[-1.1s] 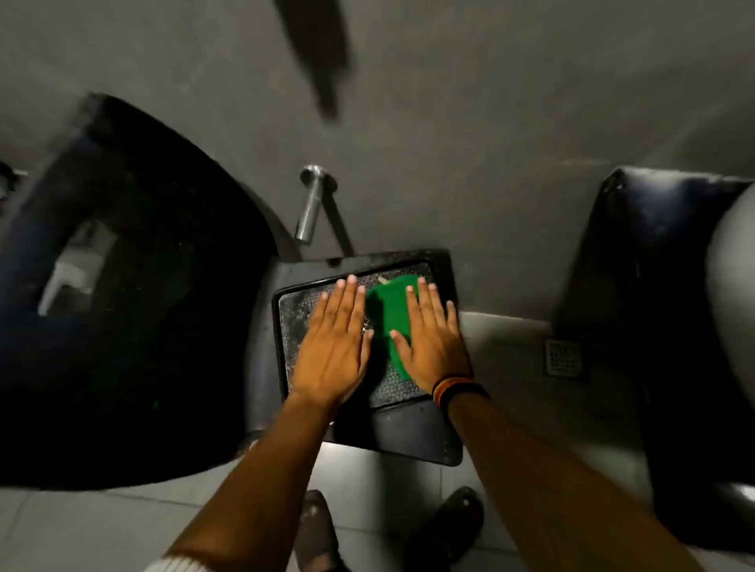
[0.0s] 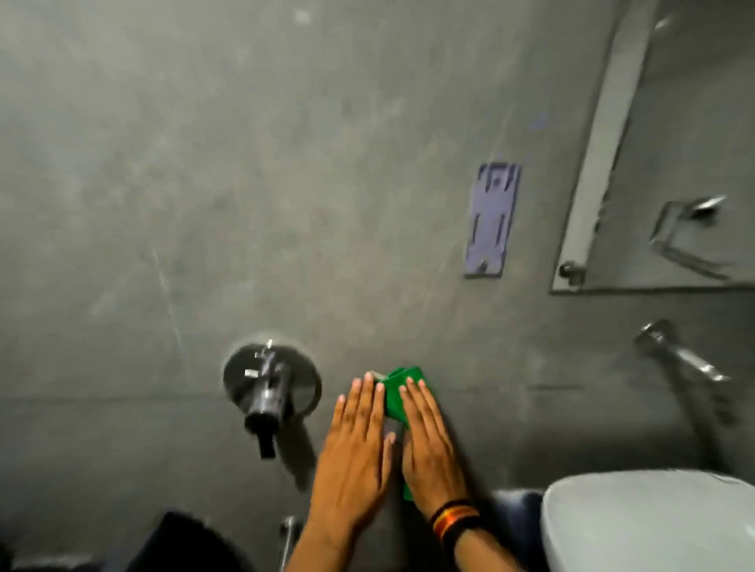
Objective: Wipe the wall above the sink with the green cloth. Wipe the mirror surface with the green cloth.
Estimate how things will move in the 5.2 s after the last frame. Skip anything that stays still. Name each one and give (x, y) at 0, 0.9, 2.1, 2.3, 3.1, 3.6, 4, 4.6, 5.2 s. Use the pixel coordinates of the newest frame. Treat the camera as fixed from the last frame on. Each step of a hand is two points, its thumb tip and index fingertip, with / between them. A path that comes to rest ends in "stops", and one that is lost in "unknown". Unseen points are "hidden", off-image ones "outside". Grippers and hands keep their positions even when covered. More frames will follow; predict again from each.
green cloth: (403, 407) (604, 114) (628, 65) outside outside outside outside outside outside
left hand: (392, 438)/(379, 393) (533, 74)/outside (539, 51)/outside (537, 52)/outside (533, 55)/outside (533, 57)/outside (533, 55)/outside (538, 53)/outside (532, 56)/outside
right hand: (406, 434)/(401, 391) (599, 152)/(640, 67) (603, 50)/outside outside outside outside outside outside outside

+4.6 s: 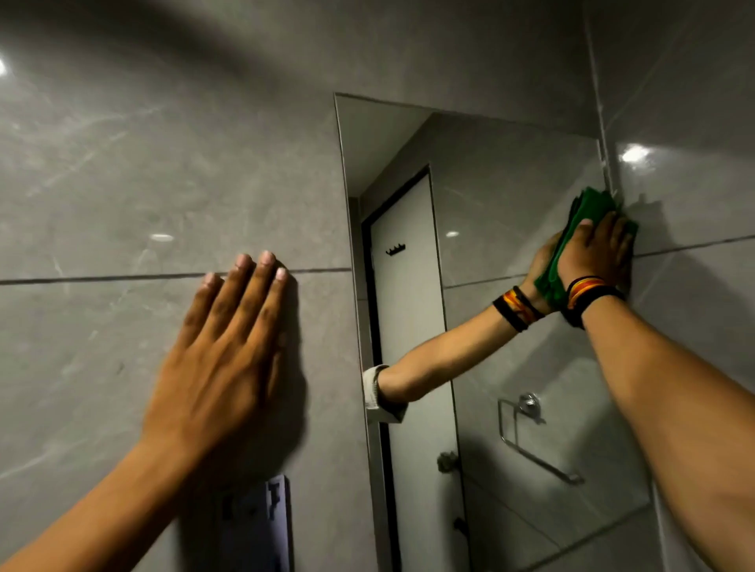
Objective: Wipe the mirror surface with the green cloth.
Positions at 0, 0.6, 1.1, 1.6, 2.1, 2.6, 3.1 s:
green cloth: (583, 245) (612, 467) (584, 479) (406, 548) (367, 511) (126, 371) outside
left hand: (277, 339)/(272, 271) (272, 341)/(274, 275) (287, 346)/(277, 274) (285, 344)/(275, 272) (266, 359)/(265, 287) outside outside
right hand: (593, 223)/(618, 216) (627, 451)/(653, 450) (586, 472)/(614, 452) (381, 566)/(403, 506) (375, 534)/(372, 467) (120, 393)/(83, 276) outside

